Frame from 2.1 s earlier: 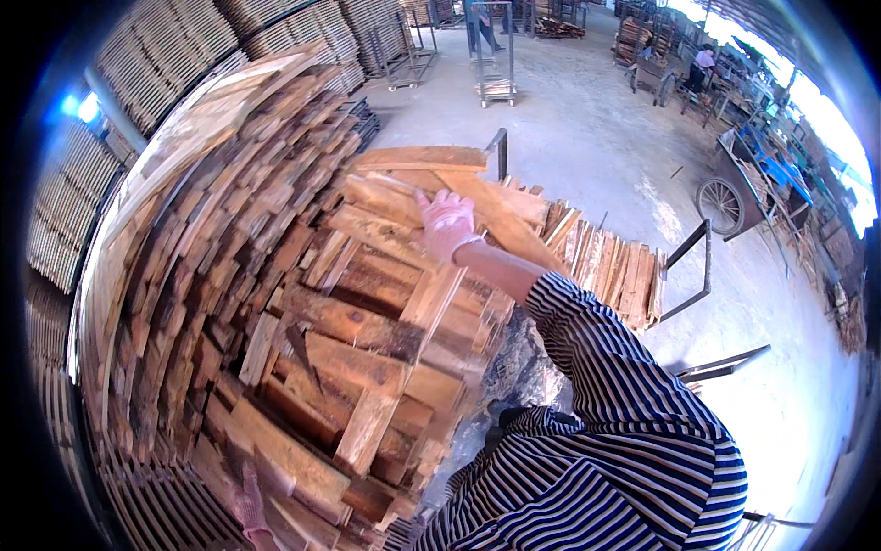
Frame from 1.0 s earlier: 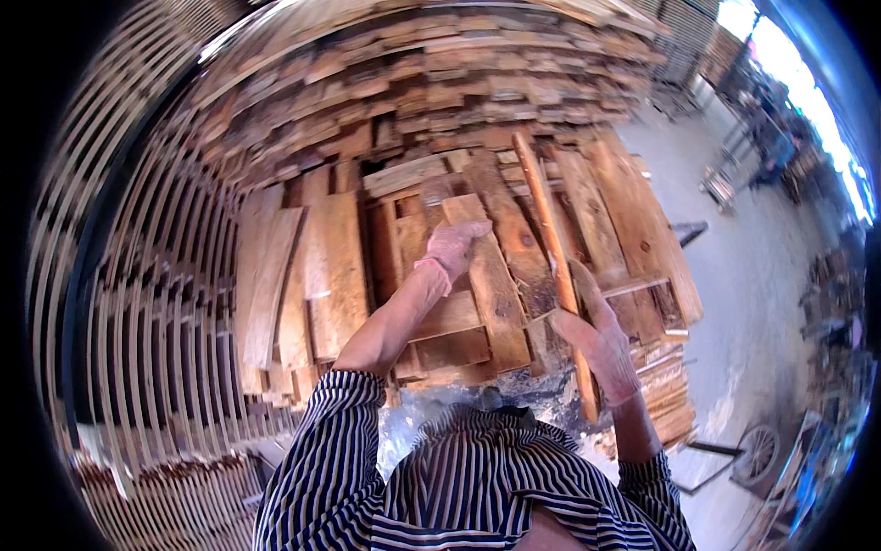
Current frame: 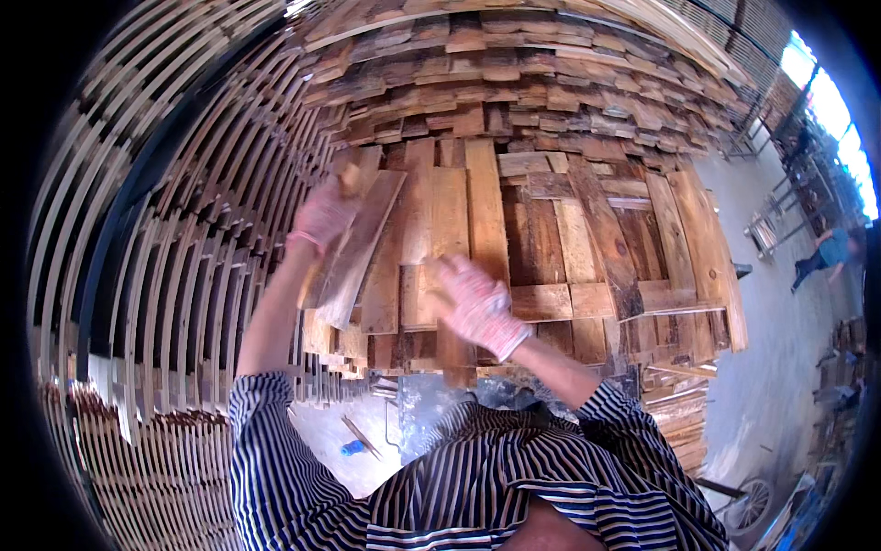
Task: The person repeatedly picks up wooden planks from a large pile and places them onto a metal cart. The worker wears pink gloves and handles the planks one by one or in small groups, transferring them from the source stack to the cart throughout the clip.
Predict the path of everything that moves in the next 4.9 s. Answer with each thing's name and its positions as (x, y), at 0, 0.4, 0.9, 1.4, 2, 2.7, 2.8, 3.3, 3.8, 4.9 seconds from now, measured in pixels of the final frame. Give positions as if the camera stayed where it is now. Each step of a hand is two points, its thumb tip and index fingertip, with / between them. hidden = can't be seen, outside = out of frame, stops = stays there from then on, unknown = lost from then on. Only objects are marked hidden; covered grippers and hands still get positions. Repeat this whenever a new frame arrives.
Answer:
short tan wooden plank: (325, 245) (344, 237) (383, 245) (417, 231) (394, 198) hidden hidden hidden hidden hidden
thin brown wooden plank: (361, 248) (361, 248) (408, 254) (502, 228) (524, 213) hidden hidden hidden hidden hidden
left hand: (361, 205)/(349, 186) (376, 222)/(360, 183) (422, 196)/(413, 184) (414, 178)/(431, 189) (418, 202)/(420, 170) (676, 355)/(691, 344) (708, 394)/(722, 389) (677, 401)/(680, 373) (681, 369)/(683, 358) (681, 376)/(672, 383)
right hand: (433, 298)/(433, 261) (433, 305)/(431, 270) (469, 260)/(482, 230) (492, 220)/(512, 200) (529, 247)/(552, 221) (605, 396)/(601, 382) (637, 402)/(634, 391) (671, 441)/(669, 442) (691, 399)/(687, 403) (683, 401)/(669, 401)

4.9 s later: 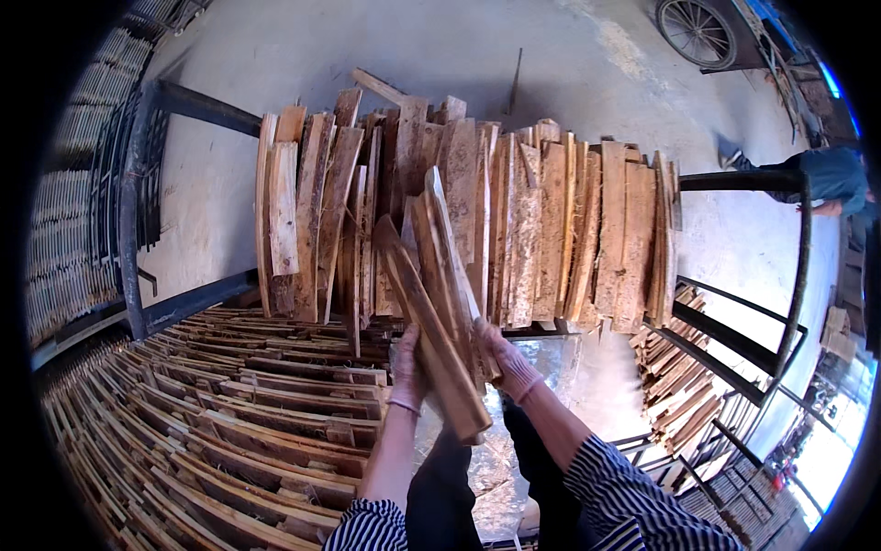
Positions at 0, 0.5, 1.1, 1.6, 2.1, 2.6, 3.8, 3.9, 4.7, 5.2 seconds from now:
bundle of wooden planks: (438, 306) (475, 406) hidden hidden hidden hidden hidden hidden hidden hidden
left hand: (411, 325)/(430, 321) (463, 423)/(460, 413) unknown
right hand: (476, 325)/(471, 330) (497, 456)/(494, 417) unknown

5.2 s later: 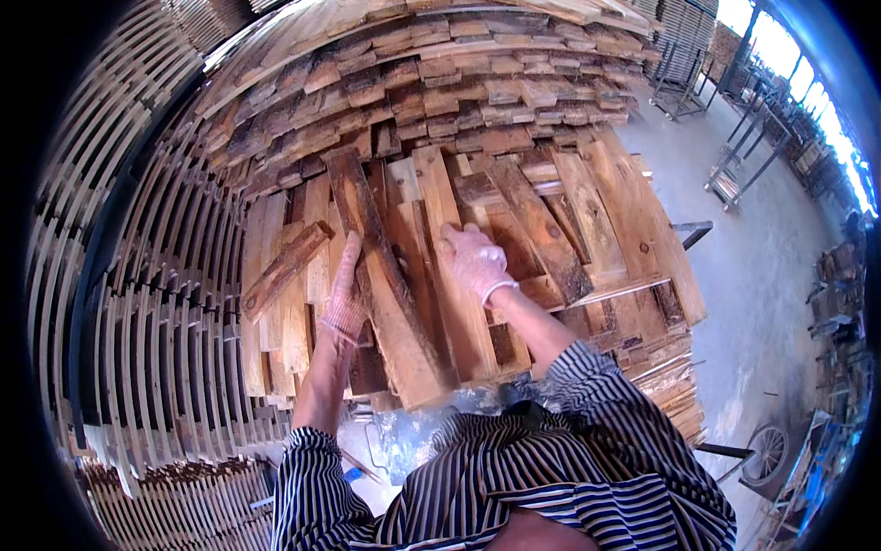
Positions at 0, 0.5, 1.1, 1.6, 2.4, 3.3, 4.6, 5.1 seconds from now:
plank with dark bark end: (538, 227) (538, 227) (524, 213) (535, 229) (527, 225) hidden hidden hidden
bundle of wooden planks: (387, 282) (395, 285) (434, 273) (480, 244) (486, 254) (486, 254) hidden hidden
left hand: (351, 237)/(383, 239) (356, 232)/(391, 239) (390, 210)/(434, 231) (365, 233)/(339, 209) (316, 265)/(302, 226) (431, 288)/(419, 253) (624, 364)/(614, 365) (623, 376)/(607, 368)
right hand: (428, 252)/(445, 228) (437, 275)/(458, 235) (502, 232)/(521, 189) (459, 239)/(486, 211) (510, 242)/(525, 210) (604, 204)/(628, 183) (637, 401)/(632, 406) (638, 392)/(625, 401)

